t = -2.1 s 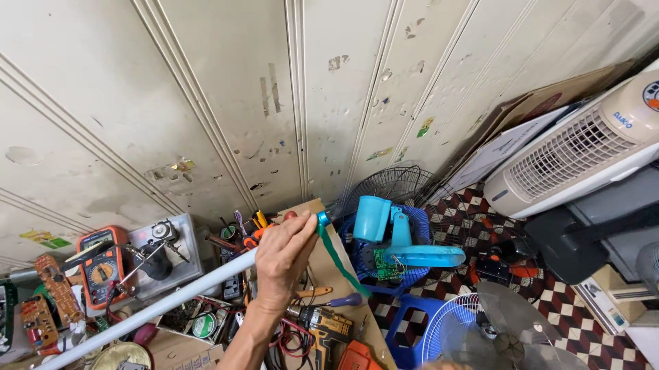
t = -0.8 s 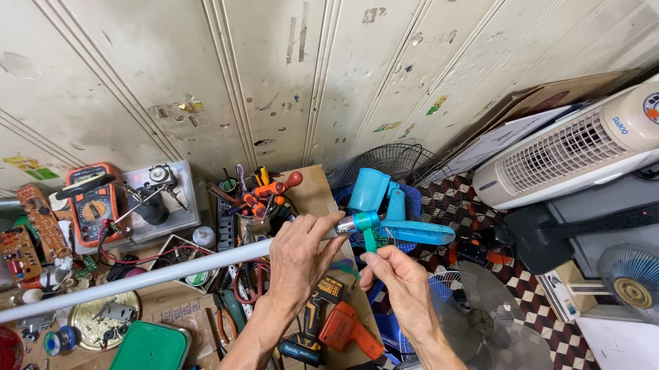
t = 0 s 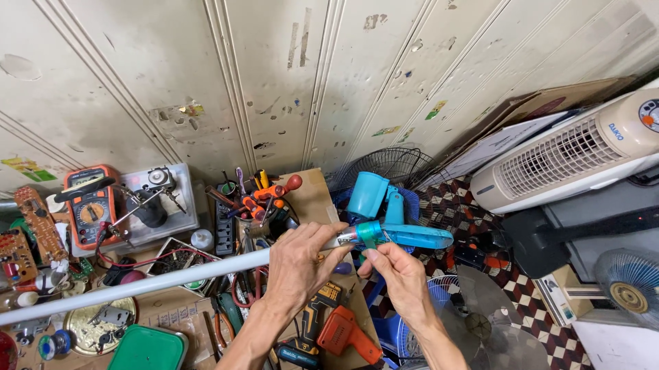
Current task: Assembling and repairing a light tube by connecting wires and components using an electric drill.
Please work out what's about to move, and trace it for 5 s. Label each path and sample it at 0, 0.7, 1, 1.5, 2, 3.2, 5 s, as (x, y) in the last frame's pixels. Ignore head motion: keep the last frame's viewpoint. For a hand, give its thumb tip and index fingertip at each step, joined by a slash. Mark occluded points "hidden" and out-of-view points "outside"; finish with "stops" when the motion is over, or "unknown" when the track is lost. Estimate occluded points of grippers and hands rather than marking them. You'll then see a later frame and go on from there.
long white light tube: (175, 279) (162, 285) (183, 289) (185, 277) (140, 344) outside (81, 340)
green tape strip: (369, 242) (375, 244) (401, 250) hidden hidden hidden outside
left hand: (349, 250)/(343, 228) (349, 258)/(348, 236) (370, 276)/(363, 254) (106, 314)/(116, 316) outside outside outside
right hand: (371, 253)/(364, 260) (393, 274)/(389, 258) (302, 253)/(292, 248) unknown

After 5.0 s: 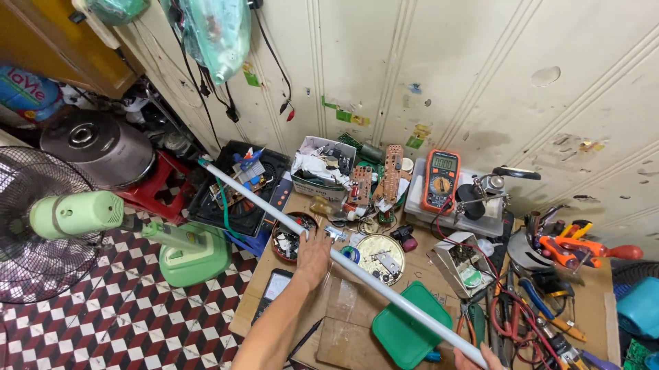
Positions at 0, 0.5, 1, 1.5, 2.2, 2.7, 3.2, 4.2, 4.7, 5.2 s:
long white light tube: (350, 265) (324, 244) (354, 261) (408, 282) (429, 287) (440, 285) (422, 278) (411, 282) (414, 282) (413, 291)
green tape strip: (222, 200) (164, 115) hidden hidden hidden hidden hidden (274, 176) hidden hidden
left hand: (324, 252)/(328, 242) (299, 226)/(298, 215) (321, 249)/(323, 234) outside (446, 316)/(439, 318) (473, 310)/(467, 310) (472, 314)/(466, 314) (478, 318)/(472, 320) (484, 321)/(478, 324) (477, 328)/(474, 332)
right hand: (486, 352)/(464, 350) (452, 329)/(433, 329) (463, 333)/(453, 330) (466, 336)/(461, 319) (523, 356)/(504, 330) outside outside unknown

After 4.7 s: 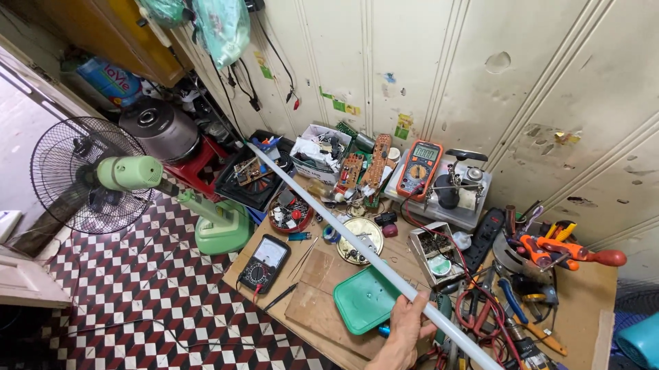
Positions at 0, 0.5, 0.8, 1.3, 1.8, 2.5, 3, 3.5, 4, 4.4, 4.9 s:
long white light tube: (366, 252) (371, 263) (363, 245) (373, 251) (379, 254) (382, 254) (378, 251) (363, 253) (326, 233) (285, 252) (241, 235)
green tape strip: hidden hidden hidden hidden hidden hidden hidden (255, 153) (222, 155) (152, 174) (100, 109)
left hand: (424, 294)/(422, 298) (414, 299)/(415, 303) (413, 293)/(414, 297) (417, 292)/(417, 296) (419, 291)/(418, 297) (423, 291)/(420, 297) (424, 291)/(421, 295) (433, 307)/(433, 305) unknown

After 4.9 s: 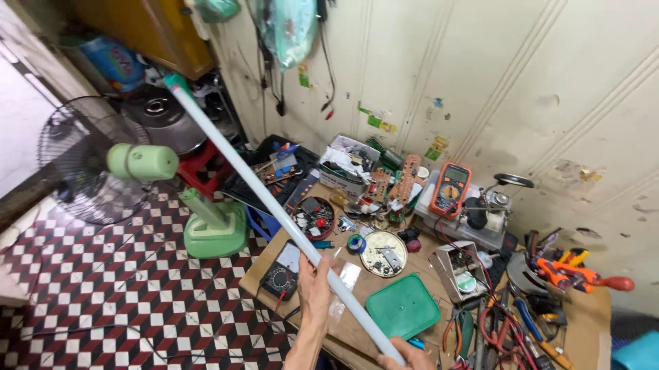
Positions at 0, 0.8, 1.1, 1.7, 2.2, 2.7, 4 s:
long white light tube: (293, 231) (336, 203) (438, 297) (468, 368) (445, 321) outside outside
green tape strip: (177, 83) (331, 177) (544, 272) outside outside outside outside
left hand: (326, 258)/(319, 249) (318, 344)/(306, 327) (325, 355)/(320, 347) (439, 366)/(469, 348) (466, 344)/(488, 336) outside outside
right hand: (382, 360)/(382, 346) (387, 345)/(387, 298) (462, 351)/(438, 349) outside outside outside outside

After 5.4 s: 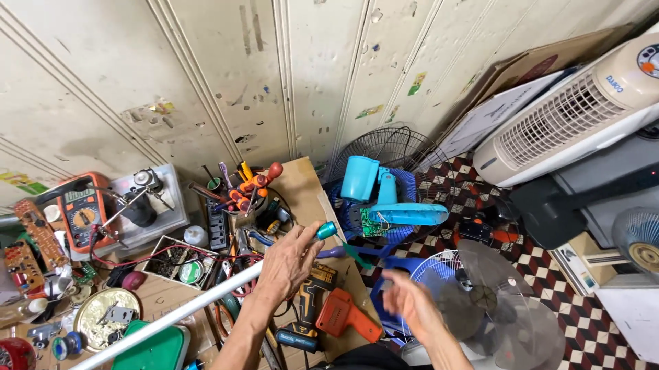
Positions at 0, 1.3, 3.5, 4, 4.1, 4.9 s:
long white light tube: (206, 298) (197, 298) hidden hidden hidden (174, 296)
green tape strip: (353, 254) (339, 248) (285, 37) (283, 3) (294, 1) (278, 78)
right hand: (394, 275)/(378, 273) (341, 237)/(334, 243) outside outside outside (351, 190)/(347, 194)

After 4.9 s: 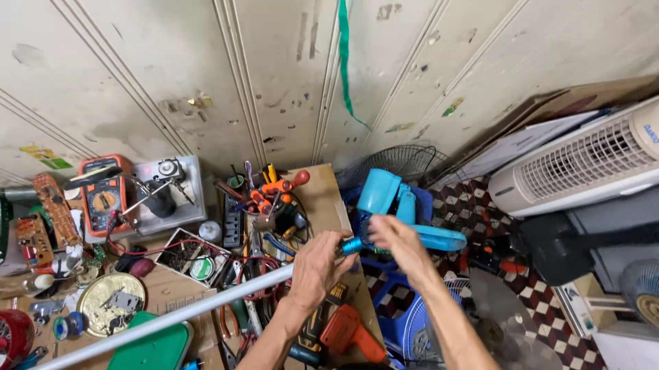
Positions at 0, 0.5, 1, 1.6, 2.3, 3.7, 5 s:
long white light tube: (196, 307) (196, 340) (197, 337) (199, 338) (199, 338) (194, 339) (218, 322)
left hand: (351, 256)/(347, 236) (333, 300)/(321, 272) (328, 298)/(319, 283) (327, 299)/(320, 285) (326, 304)/(319, 287) (326, 303)/(316, 291) (333, 304)/(315, 282)
right hand: (377, 220)/(371, 221) (365, 274)/(359, 268) (370, 271)/(365, 263) (376, 270)/(365, 260) (379, 270)/(370, 264) (374, 272)/(369, 268) (353, 256)/(338, 259)

